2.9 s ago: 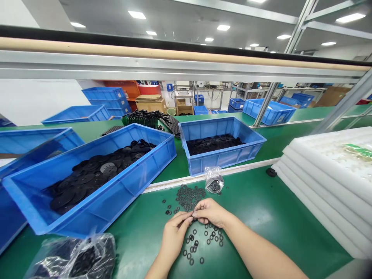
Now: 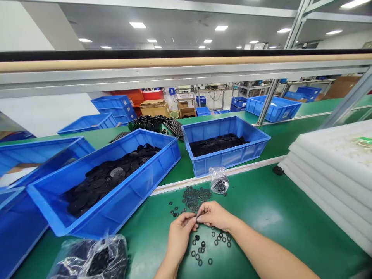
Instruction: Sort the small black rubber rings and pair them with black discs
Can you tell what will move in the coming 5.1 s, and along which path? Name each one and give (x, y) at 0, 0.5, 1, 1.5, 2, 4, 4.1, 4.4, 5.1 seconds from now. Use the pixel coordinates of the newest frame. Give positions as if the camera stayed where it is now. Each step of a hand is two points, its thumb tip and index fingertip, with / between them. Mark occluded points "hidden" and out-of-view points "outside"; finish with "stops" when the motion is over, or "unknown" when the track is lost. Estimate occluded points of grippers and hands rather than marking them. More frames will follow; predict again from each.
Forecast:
small black ring disc: (196, 216) (195, 216) (198, 216) (199, 216) (180, 213) hidden hidden hidden hidden
small black ring disc: hidden hidden hidden hidden hidden (194, 216) (195, 216) (197, 217) (174, 217)
left hand: (197, 217)/(196, 217) (197, 217)/(197, 216) (199, 219)/(201, 218) (201, 222)/(200, 218) (180, 214)/(178, 215) unknown
right hand: (197, 221)/(199, 217) (195, 219)/(199, 216) (198, 218)/(201, 215) (198, 218)/(202, 215) (208, 204)/(205, 199) (193, 221)/(197, 216) (194, 221)/(197, 216) (196, 219)/(199, 216) (220, 190)/(219, 182)

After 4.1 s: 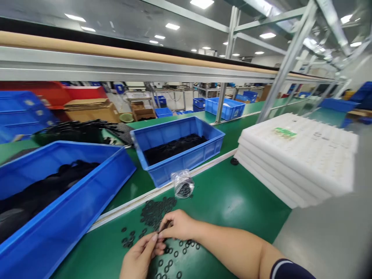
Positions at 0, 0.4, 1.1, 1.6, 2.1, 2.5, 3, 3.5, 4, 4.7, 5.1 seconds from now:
small black ring disc: (158, 233) (160, 234) (130, 246) hidden hidden hidden hidden hidden hidden hidden hidden
small black ring disc: hidden hidden hidden (170, 254) (164, 241) (160, 237) (162, 233) (160, 235) (163, 232) (167, 237) (154, 237)
handful of thin black rubber rings: hidden hidden hidden (185, 190) (187, 190) (189, 194) (168, 228) (167, 228) (170, 226) (176, 219) (179, 216)
left hand: (161, 236)/(164, 235) (162, 236)/(163, 234) (137, 241)/(137, 240) (174, 255)/(176, 253) (169, 240)/(168, 240) (163, 235)/(163, 236) (161, 235)/(161, 234) (162, 235)/(161, 235) (164, 235)/(164, 234) (168, 238)/(167, 240) (155, 235)/(156, 234)
right hand: (156, 240)/(161, 233) (159, 237)/(163, 231) (185, 194)/(184, 186) (185, 195)/(183, 192) (186, 191)/(184, 191) (187, 190)/(188, 192) (163, 231)/(165, 229) (160, 237)/(162, 233) (163, 237)/(166, 232) (167, 242)/(172, 236) (175, 217)/(176, 213)

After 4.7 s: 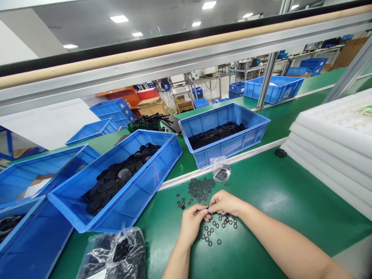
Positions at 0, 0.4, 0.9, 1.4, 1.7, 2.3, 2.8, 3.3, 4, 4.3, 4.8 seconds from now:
small black ring disc: (208, 208) (198, 205) (188, 201) hidden hidden hidden hidden hidden hidden hidden hidden
small black ring disc: hidden hidden hidden (212, 219) (203, 206) (204, 204) (206, 205) (185, 203) hidden hidden hidden
small black ring disc: hidden hidden hidden hidden hidden hidden hidden hidden (204, 222) (201, 205) (204, 206)
left hand: (209, 209)/(208, 211) (199, 204)/(199, 204) (192, 205)/(192, 203) (212, 219)/(215, 219) (204, 206)/(204, 206) (205, 206)/(206, 205) (208, 207)/(207, 206) (189, 205)/(190, 203) (206, 224)/(206, 226) (202, 207)/(203, 205) (204, 207)/(206, 205)
right hand: (208, 212)/(212, 209) (214, 195)/(215, 192) (214, 188)/(215, 190) (213, 199)/(213, 196) (208, 208)/(209, 205) (206, 208)/(207, 206) (206, 208)/(208, 205) (216, 195)/(214, 189) (211, 193)/(212, 192) (209, 198)/(209, 197) (204, 209)/(206, 206)

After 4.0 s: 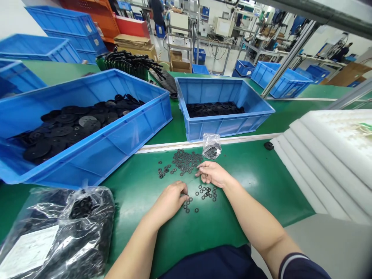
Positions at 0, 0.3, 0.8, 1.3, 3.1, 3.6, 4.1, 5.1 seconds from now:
small black ring disc: (185, 194) (186, 177) (188, 179) (193, 180) hidden hidden hidden hidden
small black ring disc: hidden hidden hidden hidden hidden hidden (194, 179) (173, 172)
left hand: (187, 196)/(187, 197) (187, 180)/(188, 178) (189, 180)/(190, 178) (193, 182)/(192, 181) unknown
right hand: (199, 168)/(199, 168) (197, 173)/(195, 171) (189, 181)/(191, 180) (195, 182)/(196, 178) (203, 167)/(205, 169) (203, 168)/(205, 168) (194, 183)/(196, 180) (205, 169)/(206, 167)

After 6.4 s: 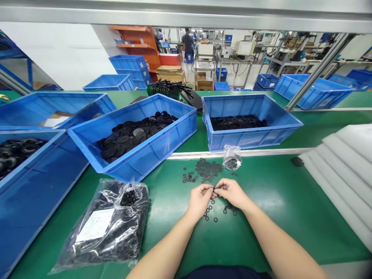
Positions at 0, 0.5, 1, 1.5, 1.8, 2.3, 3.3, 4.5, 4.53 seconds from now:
small black ring disc: (213, 188) (210, 187) (194, 178) hidden hidden hidden hidden hidden hidden
small black ring disc: hidden hidden hidden (214, 197) (213, 187) (213, 189) hidden hidden hidden
thin black rubber ring: hidden hidden (236, 174) (234, 175) (220, 183) (214, 189) hidden hidden hidden
thin black rubber ring: hidden hidden hidden hidden hidden hidden (233, 174) (212, 193) (212, 193)
left hand: (215, 189)/(215, 189) (212, 187)/(210, 185) (200, 181)/(198, 179) (216, 197)/(215, 198) (215, 189)/(214, 188) (215, 191)/(215, 189) (207, 192)/(204, 189) (213, 188)/(211, 190) (213, 187)/(211, 190)
right hand: (214, 192)/(216, 190) (223, 185)/(223, 184) (236, 175)/(234, 174) (235, 177)/(234, 176) (220, 184)/(220, 184) (214, 190)/(216, 190) (233, 176)/(231, 176) (211, 195)/(211, 196) (211, 196)/(211, 196)

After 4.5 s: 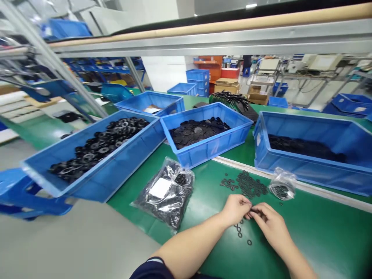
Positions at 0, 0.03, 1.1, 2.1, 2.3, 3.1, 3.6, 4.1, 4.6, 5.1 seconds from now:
small black ring disc: (251, 209) (251, 208) (245, 196) hidden hidden hidden hidden hidden hidden hidden
small black ring disc: hidden hidden hidden (246, 211) (250, 205) (251, 204) hidden hidden hidden hidden
small black ring disc: hidden hidden hidden hidden hidden hidden (239, 219) (241, 220) (249, 213) (264, 194)
thin black rubber ring: hidden hidden (286, 202) (282, 200) (281, 203) (256, 207) hidden hidden hidden hidden
left hand: (255, 205)/(252, 207) (255, 204)/(252, 207) (248, 198)/(244, 196) (248, 214)/(246, 216) (252, 205)/(250, 207) (252, 204)/(248, 203) (239, 206)/(235, 202) (241, 222)/(241, 222) (252, 216)/(250, 216) (268, 197)/(262, 191)
right hand: (253, 212)/(251, 213) (252, 212)/(251, 213) (284, 204)/(282, 202) (283, 203)/(282, 203) (281, 204)/(279, 204) (256, 211)/(255, 209) (270, 233)/(270, 230) (267, 217)/(268, 218) (278, 190)/(277, 183) (278, 205)/(279, 193)

